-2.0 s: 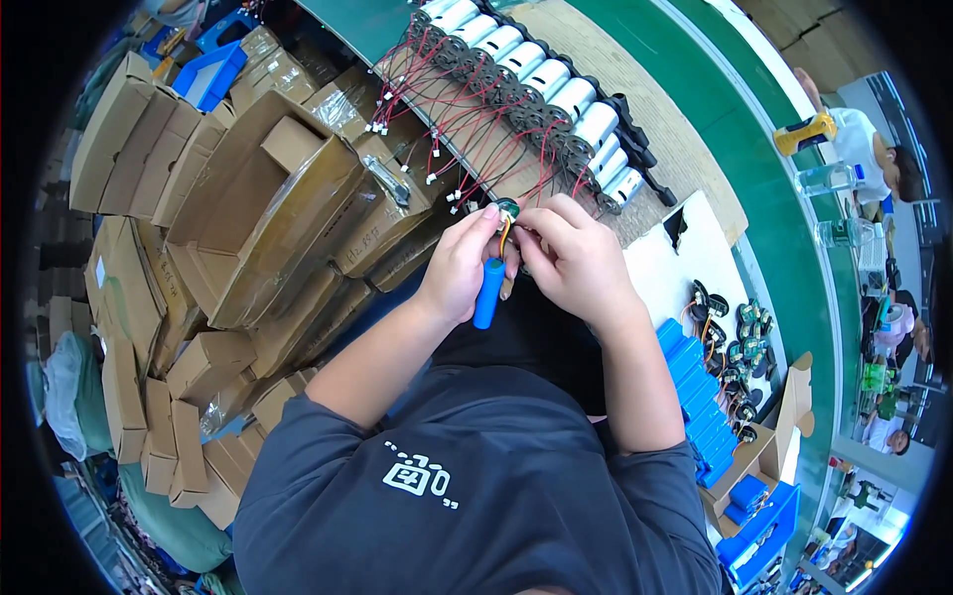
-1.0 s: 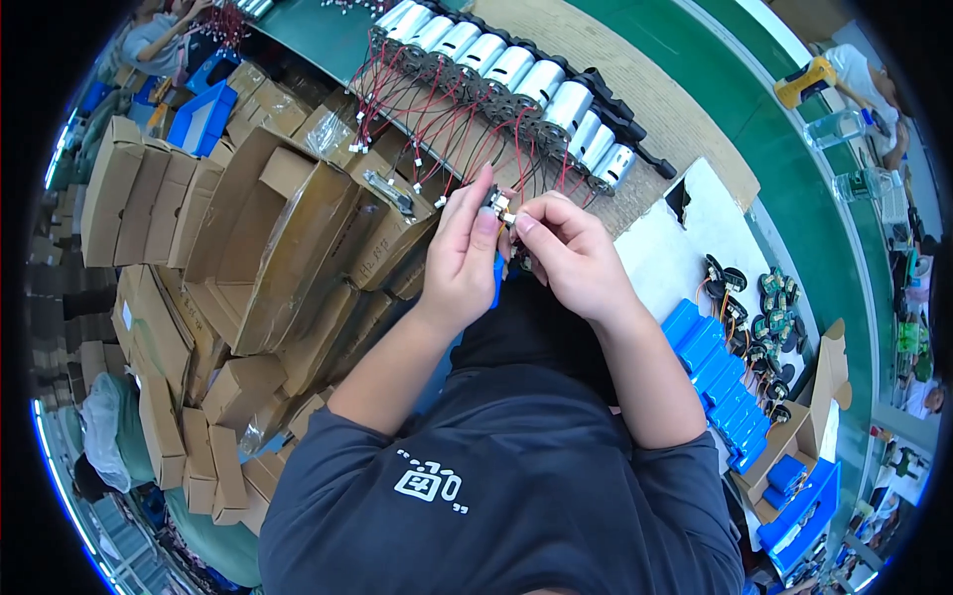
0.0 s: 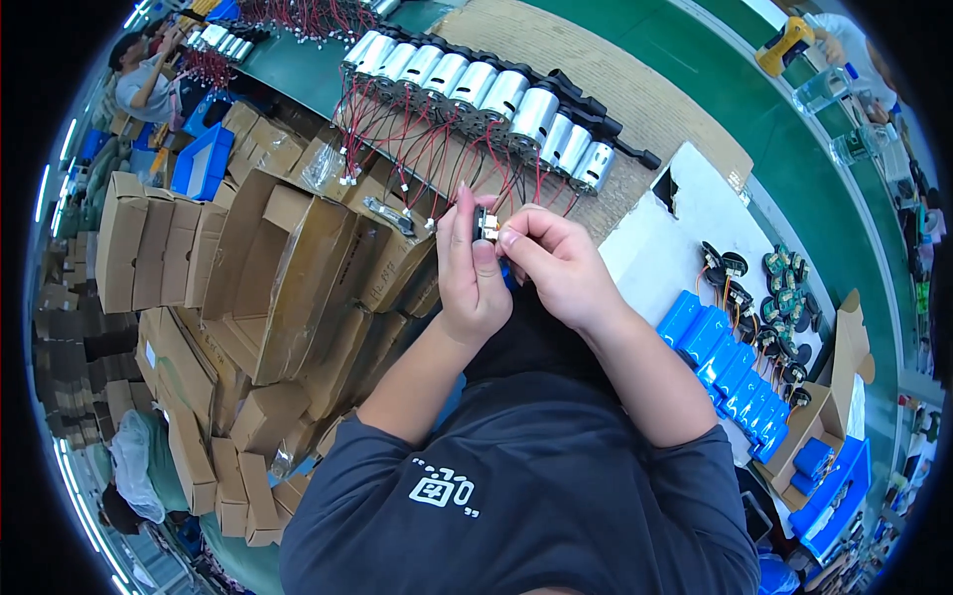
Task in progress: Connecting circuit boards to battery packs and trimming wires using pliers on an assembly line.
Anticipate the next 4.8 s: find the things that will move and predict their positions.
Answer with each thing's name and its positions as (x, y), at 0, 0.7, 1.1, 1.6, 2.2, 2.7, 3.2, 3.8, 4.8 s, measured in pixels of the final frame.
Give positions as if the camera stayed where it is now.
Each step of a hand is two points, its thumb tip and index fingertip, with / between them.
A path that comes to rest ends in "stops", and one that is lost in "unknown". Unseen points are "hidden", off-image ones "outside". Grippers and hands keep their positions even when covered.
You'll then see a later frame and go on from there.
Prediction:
round circuit board with blue battery: (491, 235) (518, 281) (530, 280) (510, 271) stops
round circuit board with blue battery: hidden hidden (684, 305) (687, 301) (466, 287) (460, 267) (471, 256) (484, 230) (494, 253)
left hand: (484, 240)/(462, 185) (542, 298)/(512, 241) (533, 299)/(515, 258) (497, 244)/(491, 225) (427, 223)/(469, 220) (440, 215)/(460, 217) (457, 208)/(477, 205) (479, 216)/(477, 190) (494, 261)/(486, 247)
right hand: (503, 233)/(501, 245) (555, 252)/(544, 244) (722, 260)/(722, 239) (708, 262)/(707, 247) (469, 228)/(466, 207) (495, 232)/(487, 220) (502, 217)/(501, 209) (500, 208)/(500, 219) (742, 271)/(745, 252)

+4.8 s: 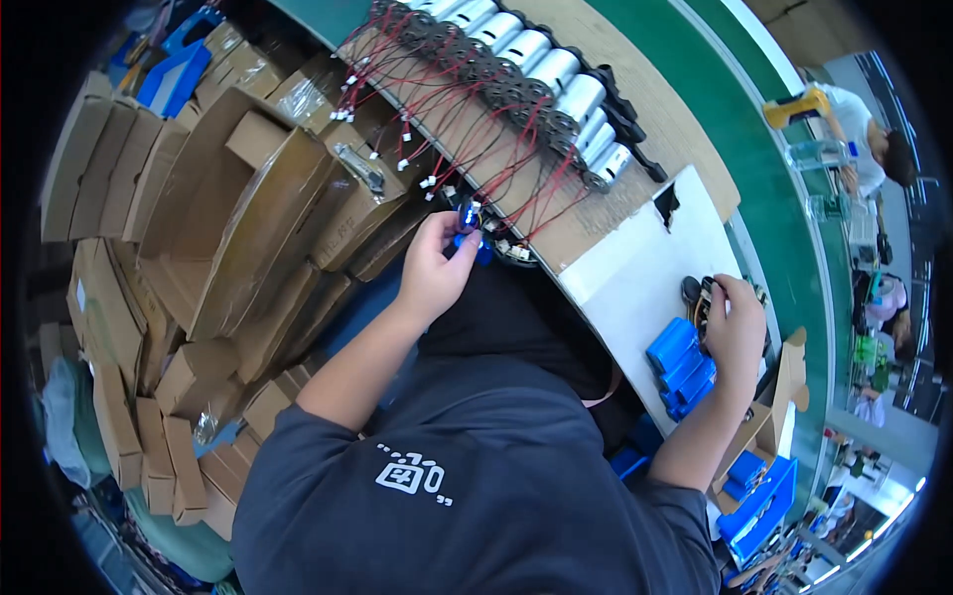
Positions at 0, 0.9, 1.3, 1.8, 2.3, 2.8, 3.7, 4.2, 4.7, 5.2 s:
round circuit board with blue battery: (688, 327) (432, 288) (427, 256) (430, 245) (462, 184) (469, 178) (458, 222) hidden hidden hidden
round circuit board with blue battery: hidden hidden hidden hidden hidden hidden (668, 343) (479, 321) (409, 271) (413, 245)
left hand: (471, 235)/(465, 218) (425, 244)/(448, 236) (412, 213)/(431, 210) (410, 201)/(436, 202) (448, 153)/(467, 146) (467, 171)/(464, 141) (451, 227)/(440, 208) (484, 279)/(524, 253) (385, 218)/(416, 212) (387, 195)/(419, 209)
right hand: (713, 290)/(718, 274) (470, 188)/(461, 170) (479, 222)/(474, 208) (475, 193)/(470, 186) (483, 164)/(486, 159) (485, 160)/(484, 165) (672, 341)/(678, 314) (506, 274)/(497, 247) (442, 192)/(436, 189) (436, 187)/(439, 179)

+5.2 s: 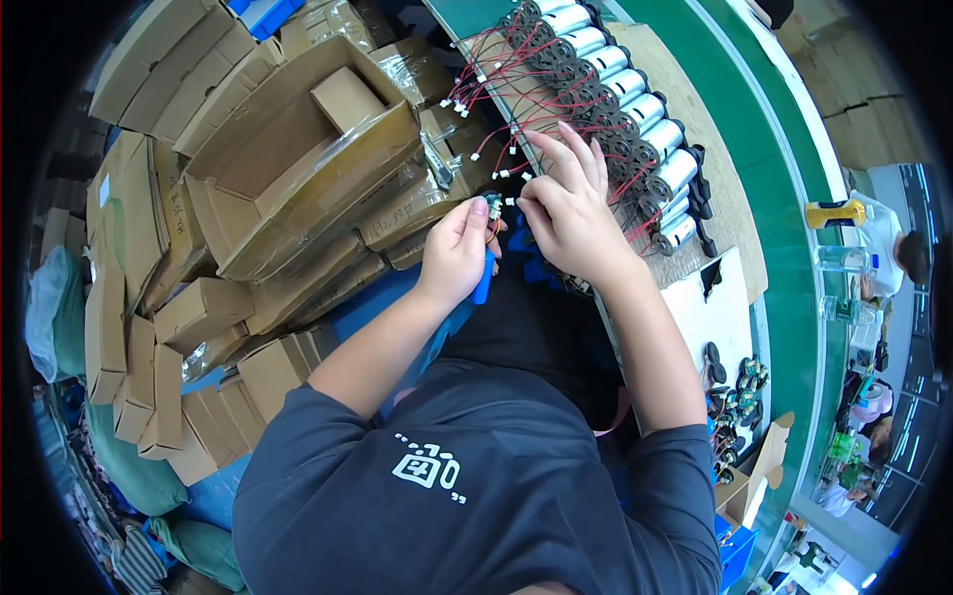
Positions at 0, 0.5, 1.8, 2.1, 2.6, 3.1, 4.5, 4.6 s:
round circuit board with blue battery: (487, 253) (503, 239) (487, 241) (487, 214) hidden hidden hidden hidden
round circuit board with blue battery: hidden hidden hidden (693, 379) (690, 365) (470, 280) (517, 195) (516, 189)
left hand: (479, 199)/(501, 221) (501, 195)/(513, 200) (469, 206)/(479, 204) (488, 206)/(495, 201) (482, 221)/(474, 189) (469, 220)/(499, 223) (516, 166)/(525, 152) (513, 163)/(521, 148)
right hand: (529, 206)/(534, 200) (531, 201)/(537, 199) (553, 227)/(560, 215) (719, 354)/(730, 336) (711, 365)/(703, 345) (549, 194)/(536, 177) (534, 178)/(534, 181) (531, 177)/(531, 178)

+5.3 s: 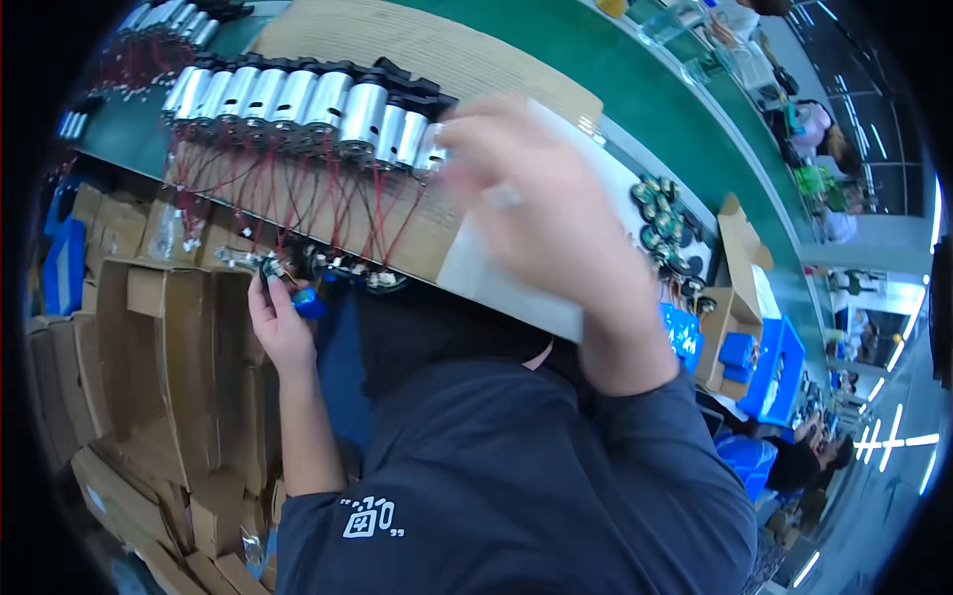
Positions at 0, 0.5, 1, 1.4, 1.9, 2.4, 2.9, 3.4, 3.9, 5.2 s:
round circuit board with blue battery: hidden (624, 273) (608, 232) (356, 334) (285, 311) (285, 291) (289, 277) (295, 257) (304, 266) (273, 257)
left hand: (276, 272)/(277, 256) (289, 252)/(288, 242) (452, 311)/(431, 245) (306, 265)/(334, 241) (231, 273)/(259, 253) (227, 251)/(263, 240) (232, 243)/(262, 227) (241, 227)/(267, 207) (252, 228)/(268, 210) (239, 221)/(254, 198)
right hand: (442, 178)/(438, 142) (621, 250)/(626, 227) (658, 224)/(634, 196) (333, 262)/(325, 240) (273, 227)/(272, 223) (271, 225)/(261, 224) (269, 221)/(271, 212) (268, 210)/(272, 200) (284, 218)/(288, 205) (274, 211)/(263, 203)

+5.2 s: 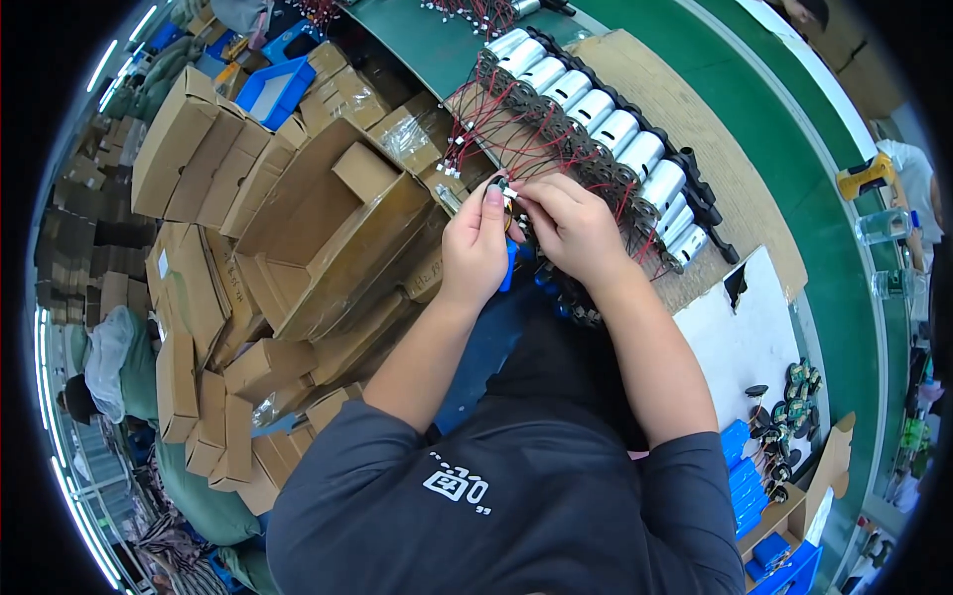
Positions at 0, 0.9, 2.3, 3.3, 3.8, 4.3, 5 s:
round circuit board with blue battery: (505, 238) (524, 221) (522, 263) hidden hidden hidden hidden
round circuit board with blue battery: hidden hidden hidden (629, 365) (486, 310) (506, 295) (523, 270)
left hand: (495, 189)/(512, 179) (507, 187)/(505, 159) (529, 218)/(515, 176) (527, 296)/(539, 262) (481, 267)/(497, 262) (502, 249)/(519, 244) (506, 224)/(528, 219)
right hand: (529, 203)/(525, 191) (532, 188)/(534, 193) (525, 224)/(527, 217) (658, 348)/(640, 332) (531, 217)/(526, 208) (560, 222)/(557, 213) (557, 211)/(563, 205)

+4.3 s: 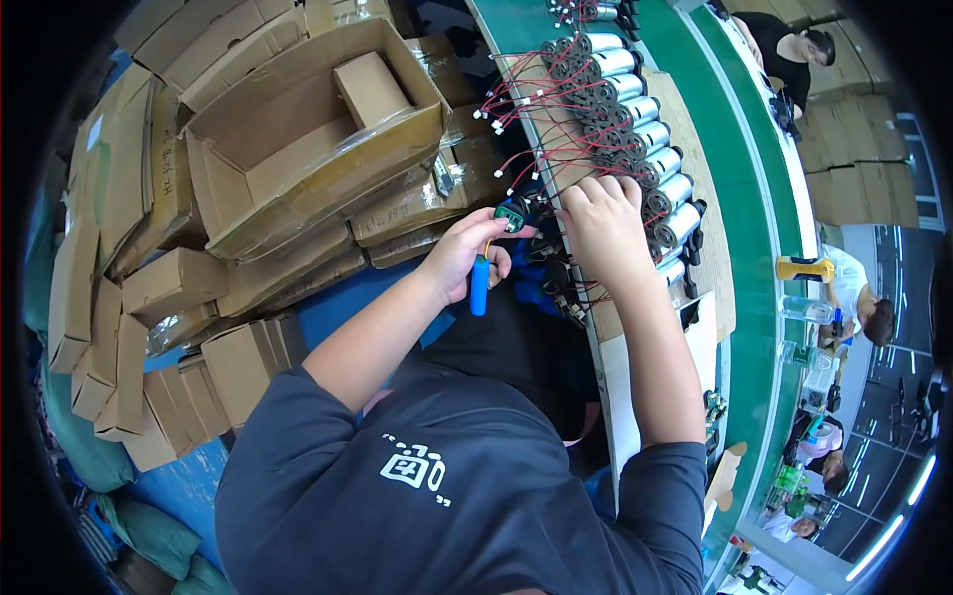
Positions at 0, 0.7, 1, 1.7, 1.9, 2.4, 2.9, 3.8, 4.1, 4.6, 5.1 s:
round circuit board with blue battery: (487, 263) (510, 244) (498, 243) (500, 238) (519, 257) (543, 257) (542, 255) (549, 237) (550, 236) (504, 230) hidden
left hand: (500, 217)/(514, 217) (511, 195)/(529, 197) (494, 189)/(514, 190) (503, 181)/(517, 191) (524, 200)/(535, 207) (555, 213)/(564, 206) (554, 215)/(560, 198) (553, 225)/(558, 203) (555, 227)/(560, 206) (510, 236)/(509, 215) (549, 291)/(550, 270)
right hand: (568, 212)/(571, 204) (571, 201)/(578, 199) (560, 202)/(566, 192) (578, 225)/(572, 213) (569, 229)/(567, 217) (573, 231)/(573, 226) (575, 230)/(575, 233) (572, 226)/(571, 229) (569, 233)/(569, 223) (673, 451)/(688, 436) (636, 465)/(672, 440)

